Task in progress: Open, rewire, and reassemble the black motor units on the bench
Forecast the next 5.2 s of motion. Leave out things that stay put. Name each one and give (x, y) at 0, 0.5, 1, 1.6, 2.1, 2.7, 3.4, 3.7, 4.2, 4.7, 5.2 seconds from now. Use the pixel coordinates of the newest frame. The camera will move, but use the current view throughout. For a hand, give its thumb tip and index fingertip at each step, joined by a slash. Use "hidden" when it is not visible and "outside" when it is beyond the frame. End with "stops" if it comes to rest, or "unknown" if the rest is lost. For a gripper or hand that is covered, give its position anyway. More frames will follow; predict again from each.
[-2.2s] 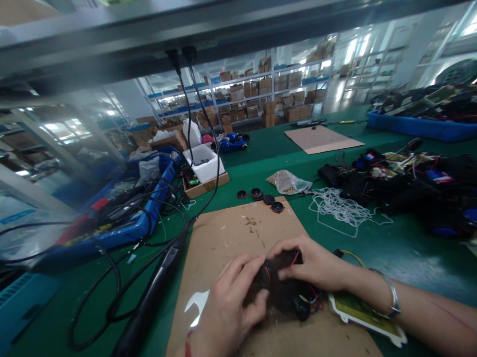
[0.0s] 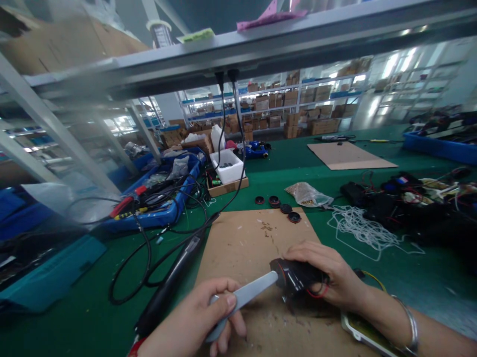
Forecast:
black plastic motor housing: (300, 277) (299, 284) (300, 285) (297, 282) (299, 295) (294, 282) (292, 278) (283, 258) (296, 266) (301, 268) (300, 269)
flat silver wrench: (240, 297) (253, 281) (250, 280) (255, 277) (266, 304) (266, 287) (219, 305) stops
round black cap: (277, 274) (275, 273) (275, 276) (275, 272) (276, 287) (275, 280) (268, 277) hidden hidden hidden hidden
round black cap: (259, 200) (259, 200) (259, 200) (259, 200) (259, 200) (259, 200) (259, 200) (259, 200) (259, 200) (261, 201) (269, 215)
left hand: (242, 292)/(243, 304) (233, 295)/(252, 281) (228, 290)/(239, 292) (232, 287)/(239, 296) (273, 314)/(255, 327) (264, 294)/(258, 305) (289, 299)/(287, 271) (271, 268)/(266, 258) (279, 284)/(271, 265) (271, 209)/(270, 206) (281, 217)/(281, 211)
right hand: (301, 277)/(286, 262) (289, 276)/(281, 267) (289, 282)/(282, 269) (292, 278)/(281, 265) (295, 291)/(280, 277) (290, 278)/(280, 267) (290, 284)/(292, 268) (302, 264)/(310, 270) (302, 272)/(290, 249) (299, 282)/(288, 261) (294, 298)/(289, 259)

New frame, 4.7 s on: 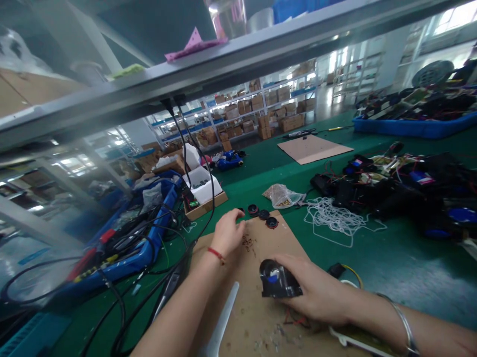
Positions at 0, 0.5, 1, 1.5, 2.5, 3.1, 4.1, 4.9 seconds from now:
black plastic motor housing: (280, 282) (280, 283) (279, 284) (277, 299) (277, 306) (281, 308) (282, 313) (285, 318)
round black cap: (240, 214) (249, 228) (265, 275) (262, 288) (260, 298) (263, 299) stops
left hand: (248, 222)/(247, 218) (253, 231)/(253, 224) (262, 287)/(262, 295) (266, 297)/(266, 277) (265, 311)/(265, 281) (267, 310)/(267, 289) (262, 316)/(268, 297) (261, 328)/(279, 314)
right hand: (281, 297)/(267, 277) (276, 319)/(269, 274) (274, 309)/(261, 276) (277, 311)/(264, 287) (279, 320)/(263, 293) (278, 319)/(262, 293) (280, 324)/(262, 298) (281, 325)/(264, 299)

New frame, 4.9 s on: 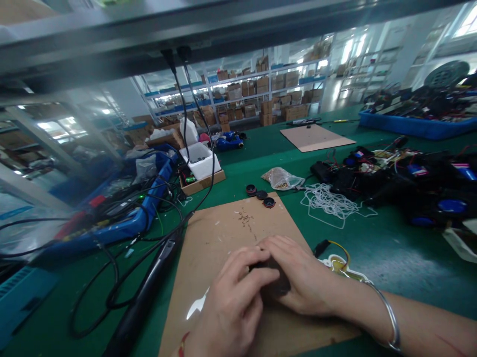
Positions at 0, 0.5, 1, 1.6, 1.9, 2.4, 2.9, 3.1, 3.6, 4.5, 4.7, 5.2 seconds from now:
flat silver wrench: (199, 303) (199, 303) (199, 303) (199, 303) (199, 303) (199, 303) (199, 303) (216, 278) (210, 293) (216, 347) (222, 344) (231, 345)
left hand: (256, 286)/(276, 275) (261, 285)/(273, 261) (264, 279)/(258, 257) (254, 286)/(277, 268) (256, 282)/(273, 268) (254, 284)/(273, 271) (261, 285)/(270, 266) (230, 280)/(223, 262) (196, 325)/(195, 309) (219, 348)/(227, 327) (226, 342)/(236, 316) (236, 344)/(244, 326)
right hand: (273, 286)/(259, 265) (276, 289)/(256, 264) (272, 288)/(256, 265) (273, 288)/(257, 264) (275, 288)/(257, 267) (273, 288)/(259, 267) (273, 293)/(256, 271) (275, 292)/(254, 264) (272, 295)/(258, 250) (270, 300)/(252, 260) (270, 295)/(251, 255) (269, 289)/(252, 258)

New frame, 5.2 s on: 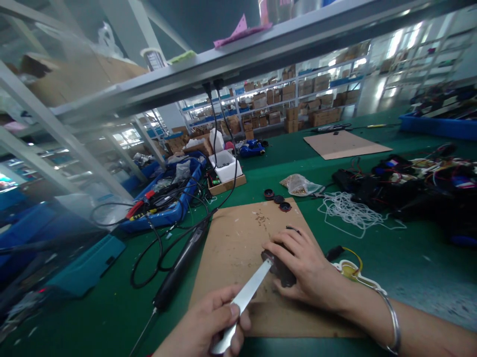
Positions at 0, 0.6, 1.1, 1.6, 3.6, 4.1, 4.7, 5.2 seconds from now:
black plastic motor housing: (281, 269) (280, 272) (287, 263) (285, 257) (254, 249) (244, 243) (249, 241) (238, 253)
flat silver wrench: (241, 300) (247, 295) (261, 267) (251, 259) (215, 259) stops
circuit board in white cover: (356, 277) (356, 277) (356, 277) (356, 277) (350, 292) (296, 287) stops
round black cap: (269, 260) (270, 262) (276, 253) (270, 250) hidden hidden hidden hidden
thin white gasket cord: hidden hidden hidden hidden hidden hidden (325, 230) (289, 239)
left hand: (245, 302)/(253, 298) (252, 292)/(257, 301) (261, 278)/(251, 287) (252, 264)/(242, 277) (243, 240)/(250, 238) (237, 232)/(242, 226) (239, 237)/(247, 233) (289, 261)/(284, 229)
right hand: (276, 277)/(263, 249) (280, 281)/(267, 257) (286, 268)/(272, 247) (284, 267)/(271, 246) (343, 270)/(346, 268) (339, 228)/(341, 227) (338, 206)/(345, 218) (307, 249)/(314, 255)

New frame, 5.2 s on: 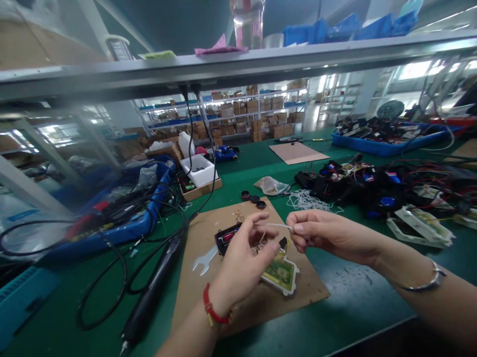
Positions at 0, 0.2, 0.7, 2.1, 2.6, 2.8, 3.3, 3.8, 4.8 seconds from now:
circuit board in white cover: (279, 272) (279, 272) (278, 273) (279, 266) (291, 268) (285, 265) (288, 300) stops
thin white gasket cord: (276, 226) (281, 260) hidden (274, 258) (288, 264) (277, 261) (277, 283) (269, 261) (240, 246)
left hand: (278, 245)/(270, 220) (277, 271)/(276, 269) (258, 288)/(265, 270) (244, 277)/(252, 265) (261, 286)/(277, 274) (255, 281)/(264, 262) (249, 283)/(260, 279) (257, 277)/(262, 279) (228, 253)/(230, 259)
right hand: (293, 229)/(296, 235) (298, 275)/(291, 257) (299, 268)/(293, 267) (285, 246)/(277, 243) (284, 253)/(276, 256) (282, 253)/(274, 258) (285, 255)/(287, 258) (287, 245)/(288, 255) (256, 244)/(255, 239)

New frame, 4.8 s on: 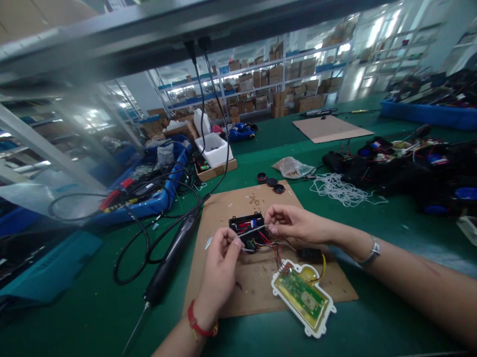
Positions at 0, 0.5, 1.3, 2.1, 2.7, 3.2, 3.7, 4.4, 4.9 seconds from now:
thin white gasket cord: (252, 231) (248, 225) (244, 220) (247, 216) (247, 216) (254, 214) (253, 214) (246, 215) (245, 216)
left hand: (238, 237)/(240, 243) (231, 232)/(233, 227) (229, 225)/(228, 221) (231, 222)/(231, 219) (231, 221)/(234, 220) (240, 229)/(253, 217) (237, 226)/(251, 216) (217, 232)/(230, 226) (222, 249)/(236, 243)
right hand: (270, 231)/(270, 226) (267, 228)/(268, 224) (263, 224)/(262, 223) (260, 218)/(263, 215) (256, 217)/(262, 214) stops

